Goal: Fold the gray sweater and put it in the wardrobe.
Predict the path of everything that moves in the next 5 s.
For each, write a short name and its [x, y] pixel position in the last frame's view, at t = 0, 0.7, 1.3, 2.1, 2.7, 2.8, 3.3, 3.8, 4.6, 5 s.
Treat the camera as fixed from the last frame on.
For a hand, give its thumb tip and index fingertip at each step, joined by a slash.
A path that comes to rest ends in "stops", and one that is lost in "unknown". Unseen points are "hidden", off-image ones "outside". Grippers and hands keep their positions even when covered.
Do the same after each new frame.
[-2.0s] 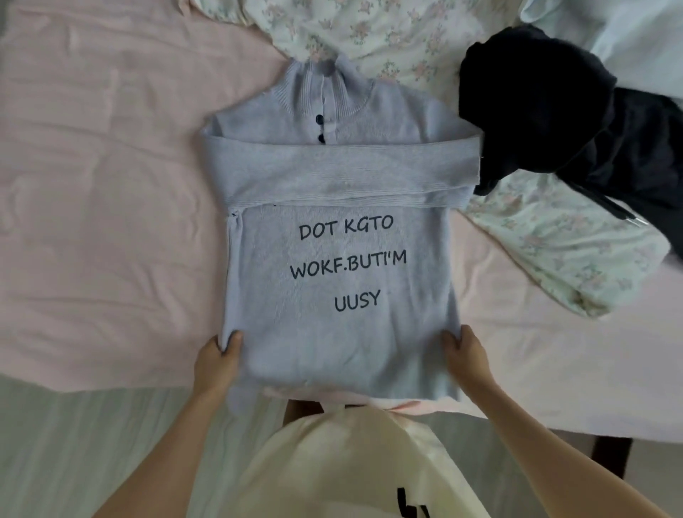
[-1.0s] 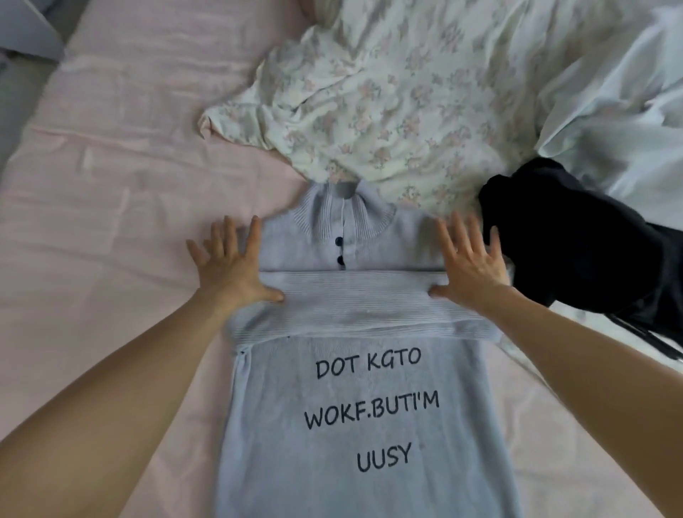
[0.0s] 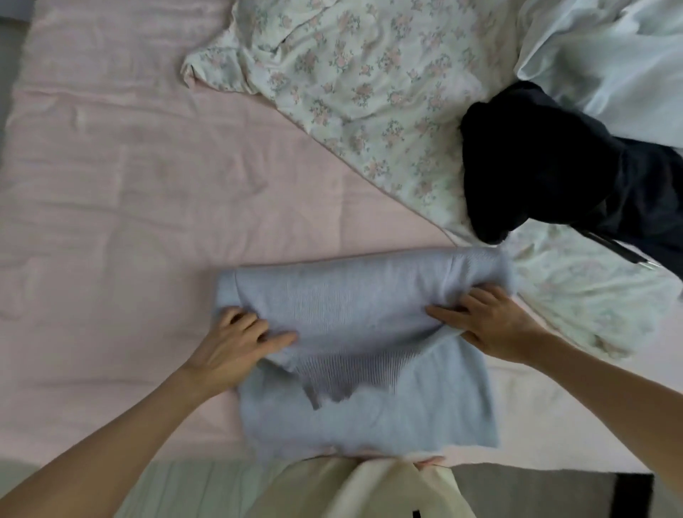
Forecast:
gray sweater: [363, 342] [362, 345] [363, 347] [340, 264] [340, 299] [341, 298] [341, 298] [340, 285] [266, 308] [272, 305]
left hand: [249, 342]/[284, 330] [303, 309]/[292, 281] [290, 289]/[283, 256] [225, 239]/[226, 205] [261, 348]/[256, 335] [287, 324]/[281, 300] [279, 294]/[273, 267] [355, 326]/[349, 297] [234, 276]/[254, 291] [227, 281]/[225, 295]
right hand: [458, 326]/[436, 303] [388, 301]/[378, 275] [427, 273]/[419, 242] [443, 227]/[448, 199] [425, 355]/[422, 321] [389, 336]/[387, 300] [419, 289]/[421, 259] [436, 289]/[440, 287] [272, 302]/[254, 285] [300, 312]/[304, 270]

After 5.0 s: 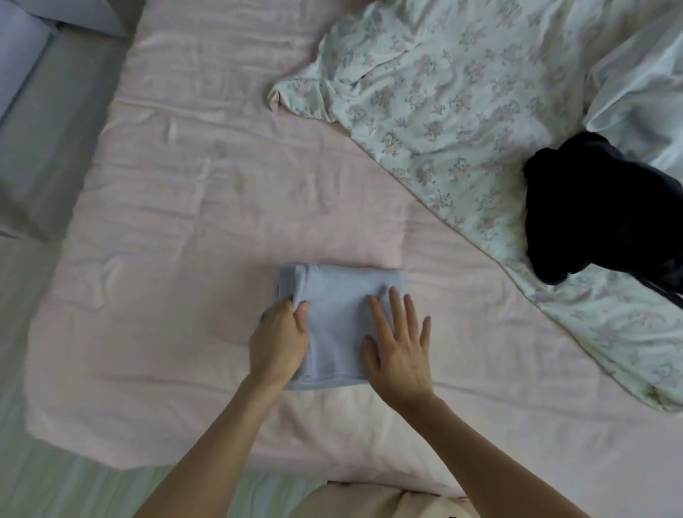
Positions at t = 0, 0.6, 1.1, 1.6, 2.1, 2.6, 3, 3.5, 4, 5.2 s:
gray sweater: [339, 325] [331, 316] [331, 316] [329, 322] [209, 439] hidden hidden hidden hidden hidden
left hand: [300, 298]/[292, 310] [321, 314]/[311, 283] [314, 303]/[301, 275] [314, 306]/[300, 305] [117, 409]/[15, 378] unknown
right hand: [367, 335]/[373, 294] [354, 327]/[352, 291] [357, 325]/[358, 288] [354, 327]/[382, 283] [281, 391]/[256, 318] unknown

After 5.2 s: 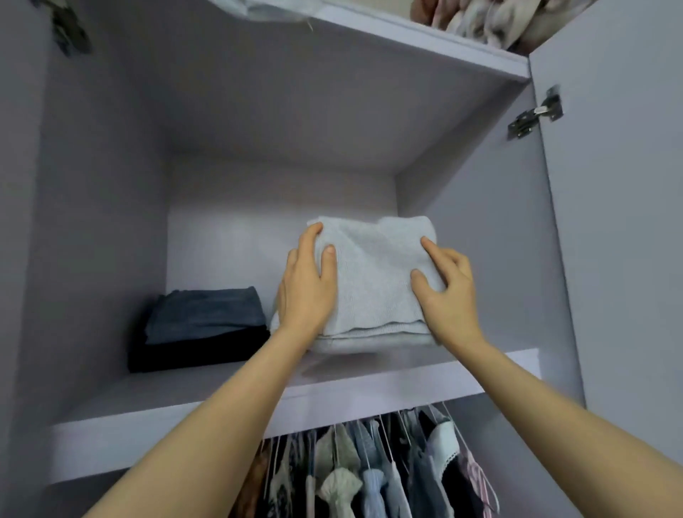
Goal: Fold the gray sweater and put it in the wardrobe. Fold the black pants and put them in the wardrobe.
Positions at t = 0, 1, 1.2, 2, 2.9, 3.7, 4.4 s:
gray sweater: [370, 283] [315, 285] [311, 276] [338, 291] hidden hidden hidden
left hand: [328, 246]/[318, 221] [291, 255]/[288, 249] [314, 283]/[314, 269] [291, 333]/[286, 309] unknown
right hand: [416, 272]/[420, 240] [329, 258]/[324, 251] [326, 283]/[320, 271] [334, 311]/[322, 306] unknown

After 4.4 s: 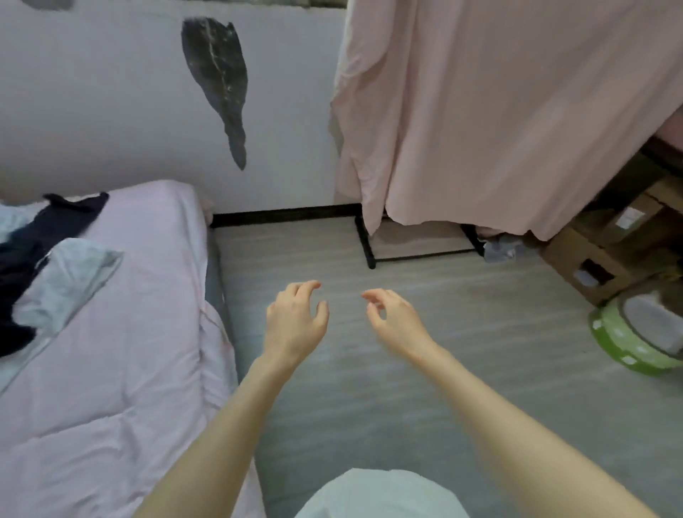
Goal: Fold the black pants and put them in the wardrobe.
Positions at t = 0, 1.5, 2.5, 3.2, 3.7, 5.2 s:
black pants: [32, 251] [32, 251] [90, 217] [109, 231] [93, 173] [134, 25]
left hand: [321, 300]/[316, 283] outside [93, 223]/[72, 240] [115, 261]/[110, 266] [50, 141]/[67, 158] outside
right hand: [370, 304]/[362, 295] [33, 253]/[9, 253] [87, 175]/[89, 181] [141, 250]/[106, 233] [83, 149]/[79, 153] outside

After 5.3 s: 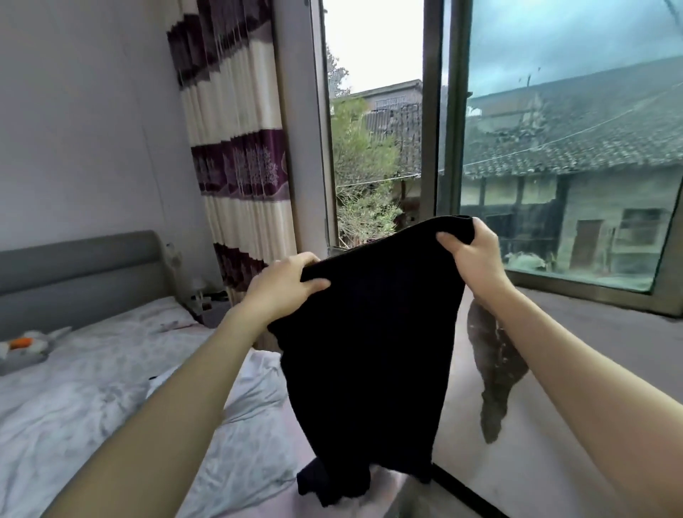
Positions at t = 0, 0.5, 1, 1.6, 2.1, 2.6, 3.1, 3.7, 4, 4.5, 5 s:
black pants: [371, 352] [450, 479] [461, 466] [448, 437] [433, 355] [167, 454] outside outside outside outside outside
left hand: [328, 277]/[322, 272] [413, 367]/[395, 392] [430, 334]/[433, 346] [436, 337]/[438, 333] [346, 223]/[346, 221] [14, 414]/[15, 407] outside outside outside outside outside
right hand: [438, 231]/[443, 223] [504, 367]/[508, 373] [481, 361]/[480, 349] [466, 388]/[463, 354] [430, 294]/[426, 270] [166, 435]/[166, 432] outside outside outside outside outside

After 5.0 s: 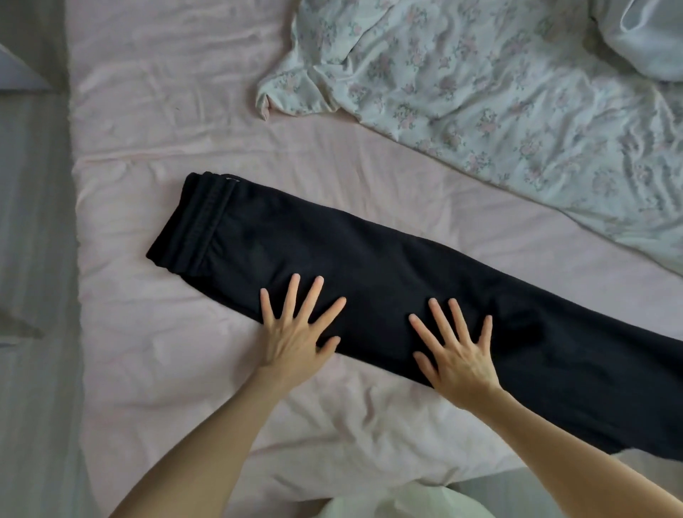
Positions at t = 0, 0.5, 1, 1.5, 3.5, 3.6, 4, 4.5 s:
black pants: [427, 304] [427, 304] [427, 304] [491, 384] [457, 313] [423, 305] [505, 337] [493, 327]
left hand: [330, 344]/[335, 301] [390, 380]/[389, 353] [599, 370]/[612, 325] outside unknown
right hand: [418, 356]/[415, 324] [519, 411]/[525, 373] [652, 443]/[629, 443] [638, 480]/[647, 481] outside outside outside outside

